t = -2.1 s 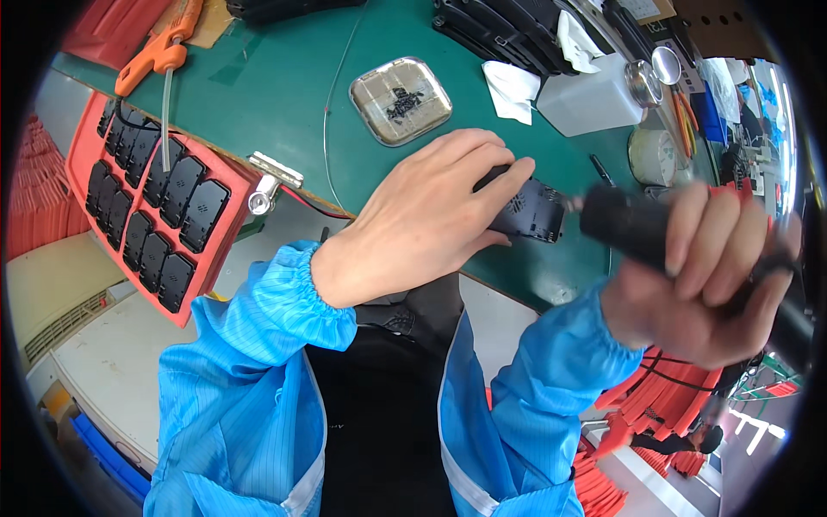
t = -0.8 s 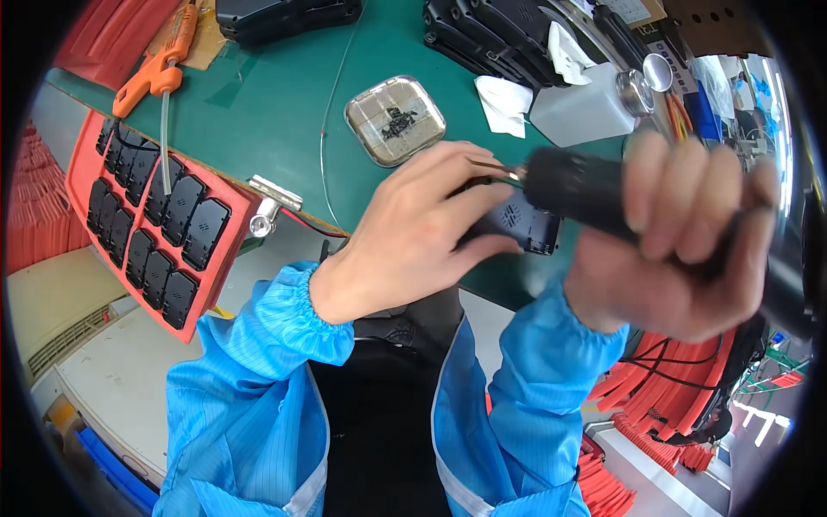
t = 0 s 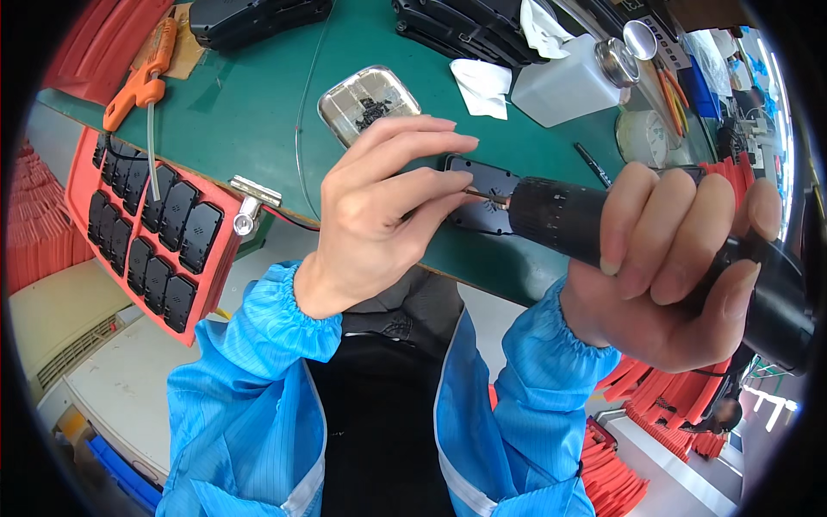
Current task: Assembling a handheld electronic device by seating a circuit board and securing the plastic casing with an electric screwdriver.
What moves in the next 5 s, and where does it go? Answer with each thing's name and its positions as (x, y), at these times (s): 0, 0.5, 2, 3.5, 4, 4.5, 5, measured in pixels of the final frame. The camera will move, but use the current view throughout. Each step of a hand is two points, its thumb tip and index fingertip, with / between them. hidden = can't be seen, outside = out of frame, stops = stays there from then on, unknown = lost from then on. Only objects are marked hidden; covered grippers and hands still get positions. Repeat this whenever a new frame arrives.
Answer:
black electric screwdriver: (659, 246) (678, 253) (704, 227) (660, 232) (658, 240) (691, 270) (682, 264)
black handheld device: (478, 196) (478, 196) (495, 205) (491, 200) (491, 200) (495, 200) (499, 200)
left hand: (449, 197)/(463, 180) (472, 231)/(496, 144) (472, 238)/(500, 166) (459, 198)/(466, 180) (453, 200)/(462, 187) (465, 232)/(488, 161) (460, 230)/(484, 160)
right hand: (745, 318)/(764, 218) (744, 300)/(767, 211) (748, 219)/(763, 163) (762, 281)/(762, 196) (752, 287)/(762, 211) (735, 279)/(749, 208) (705, 253)/(725, 189)

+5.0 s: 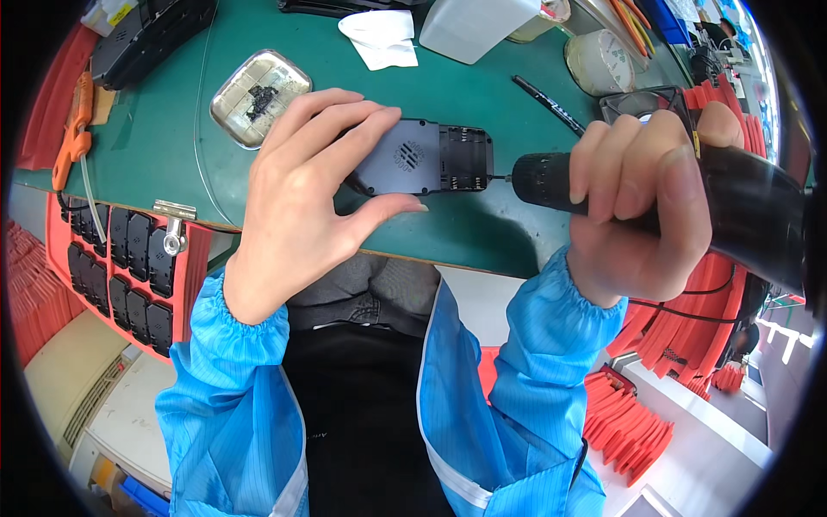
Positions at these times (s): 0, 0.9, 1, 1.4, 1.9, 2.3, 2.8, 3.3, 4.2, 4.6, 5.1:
black electric screwdriver: (659, 196) (736, 89) (704, 60) outside stops
black handheld device: (416, 156) (422, 158) (422, 157) (472, 174) (459, 147) (443, 155) (328, 78) (319, 39) (337, 29) (333, 27) (287, 10)
small white sticker: hidden hidden hidden hidden hidden (344, 137) (344, 137) (344, 137) (370, 149) (364, 149) (339, 134)
left hand: (388, 199)/(392, 116) (398, 208)/(407, 129) (396, 207)/(403, 124) (432, 199)/(439, 126) (372, 132)/(389, 128) (365, 136)/(382, 71) (313, 90)/(350, 55) (289, 113)/(315, 42) (302, 151)/(332, 41) (294, 143)/(325, 36) (227, 122)/(287, 21)
right hand: (694, 177)/(704, 84) (672, 23)/(692, 32) (643, 7)/(669, 19) (497, 217)/(535, 171) (500, 219)/(544, 175) (512, 210)/(546, 168) (395, 251)/(417, 233) (382, 146)/(432, 154) (392, 144)/(438, 179) (396, 146)/(440, 186) (356, 149)/(395, 99)

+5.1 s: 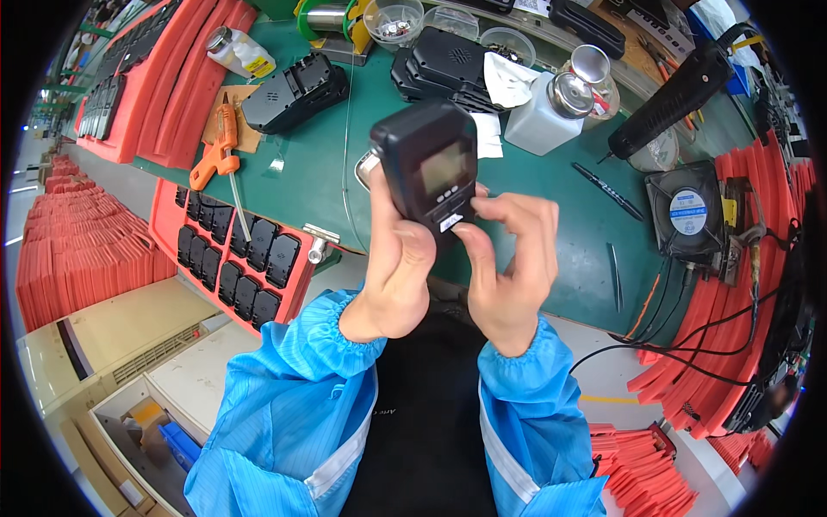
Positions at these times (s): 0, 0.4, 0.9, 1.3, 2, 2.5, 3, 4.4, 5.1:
black handheld device: (429, 171) (439, 172) (434, 173) (426, 172) (455, 187) (457, 171) (430, 184) (328, 165) (169, 207)
small white sticker: (450, 222) (451, 230) (447, 224) (442, 219) (454, 234) (452, 236) (558, 192) hidden hidden
left hand: (407, 232)/(416, 137) (411, 235)/(422, 142) (412, 239)/(419, 142) (404, 212)/(422, 139) (407, 204)/(433, 141) (425, 217)/(436, 151) (387, 196)/(426, 144) (278, 237)/(281, 153) (178, 213)/(161, 213)
right hand: (457, 226)/(482, 206) (450, 223)/(475, 213) (449, 226)/(469, 213) (460, 233)/(479, 215) (456, 240)/(471, 227) (456, 241)/(463, 232) (568, 191)/(568, 192) (666, 122)/(659, 102) (555, 283)/(551, 293)

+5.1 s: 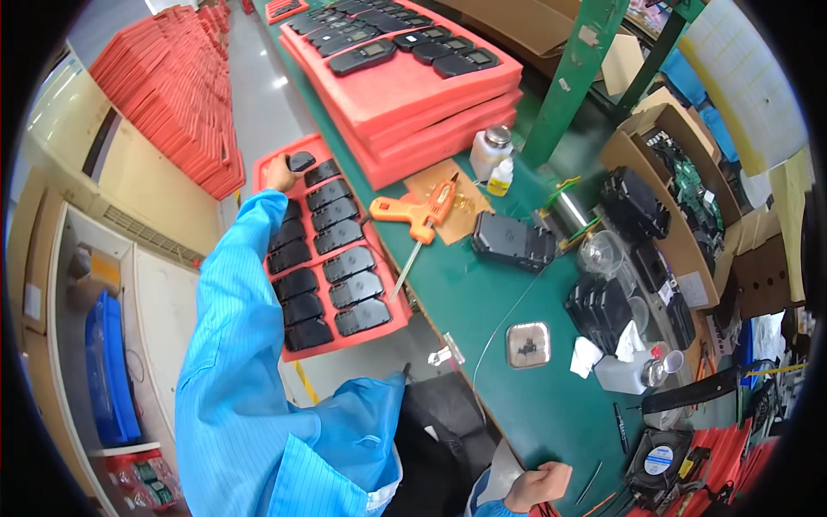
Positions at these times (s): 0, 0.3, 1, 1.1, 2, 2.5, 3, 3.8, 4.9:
black electric screwdriver: (691, 392) (691, 392) (691, 392) (691, 392) (691, 392) (691, 392) (696, 388) (642, 488) (637, 486)
black handheld device: (298, 163) (325, 158) (330, 157) (330, 157) hidden hidden hidden hidden hidden
black handheld device: (362, 57) (362, 57) (362, 57) (385, 57) (539, 336) (563, 433) (545, 442) (554, 434) (553, 433)
left hand: (300, 175)/(288, 158) (323, 163)/(314, 148) (299, 74)/(292, 64) (370, 61)/(358, 45) (501, 321)/(516, 280) (551, 460)/(570, 387) (523, 454)/(566, 422) (524, 439)/(566, 416) (525, 440)/(566, 417)
right hand: (549, 469)/(542, 474) (550, 470)/(537, 474) (550, 466)/(539, 472) (551, 478)/(543, 484) outside/(620, 481) outside/(623, 483) (689, 371)/(714, 384) outside/(679, 459) (634, 458)/(657, 468)

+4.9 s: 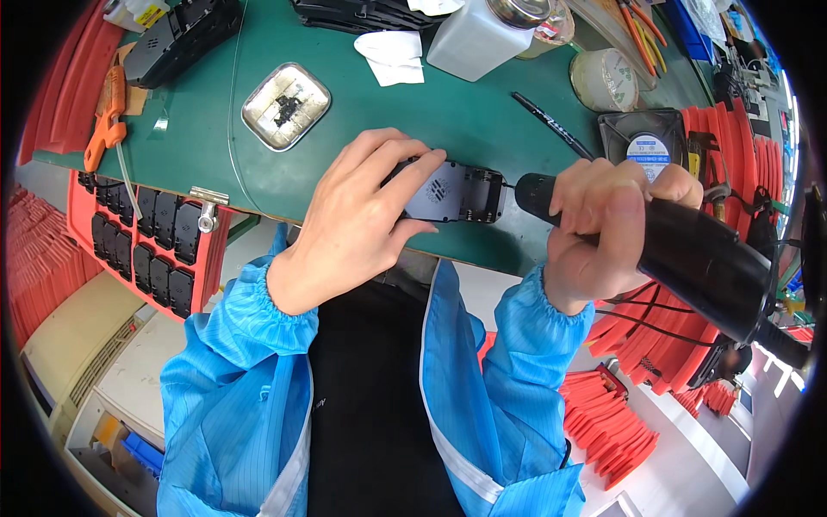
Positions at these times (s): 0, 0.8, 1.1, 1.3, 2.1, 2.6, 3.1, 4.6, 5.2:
black electric screwdriver: (646, 239) (646, 284) (645, 276) (647, 275) (627, 260) (639, 276) (620, 189) (622, 244) (599, 258)
black handheld device: (443, 191) (429, 170) (429, 170) (429, 170) (433, 172) (438, 174) (430, 170) stops
left hand: (416, 223)/(438, 158) (446, 207)/(446, 180) (296, 116)/(285, 102) (321, 128)/(310, 95) (408, 207)/(429, 137) (423, 208)/(444, 144) (311, 120)/(310, 98) (380, 153)/(378, 131) (409, 205)/(422, 132)
right hand: (606, 183)/(666, 188) (714, 352)/(740, 266) (686, 312)/(709, 238) (668, 287)/(707, 228) (598, 212)/(655, 209) (649, 268)/(687, 221) (626, 157)/(652, 84) (677, 272)/(707, 146) (574, 245)/(634, 185)

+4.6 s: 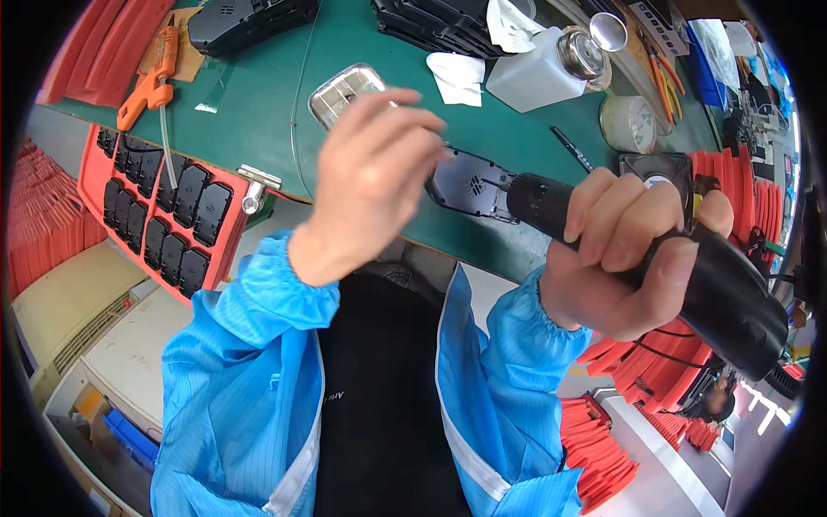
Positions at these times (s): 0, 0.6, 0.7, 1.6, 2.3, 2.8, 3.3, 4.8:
black electric screwdriver: (646, 256) (623, 269) (621, 271) (612, 280) (606, 285) (600, 286) (606, 276) (611, 170)
left hand: (436, 164)/(443, 143) (452, 214)/(476, 151) (454, 216)/(478, 155) stops
right hand: (686, 272)/(709, 191) (614, 254)/(656, 214) (610, 254)/(652, 215) (533, 239)/(621, 214) (552, 247)/(631, 221) (559, 239)/(621, 217) (573, 215)/(628, 219) (575, 106)/(630, 85)

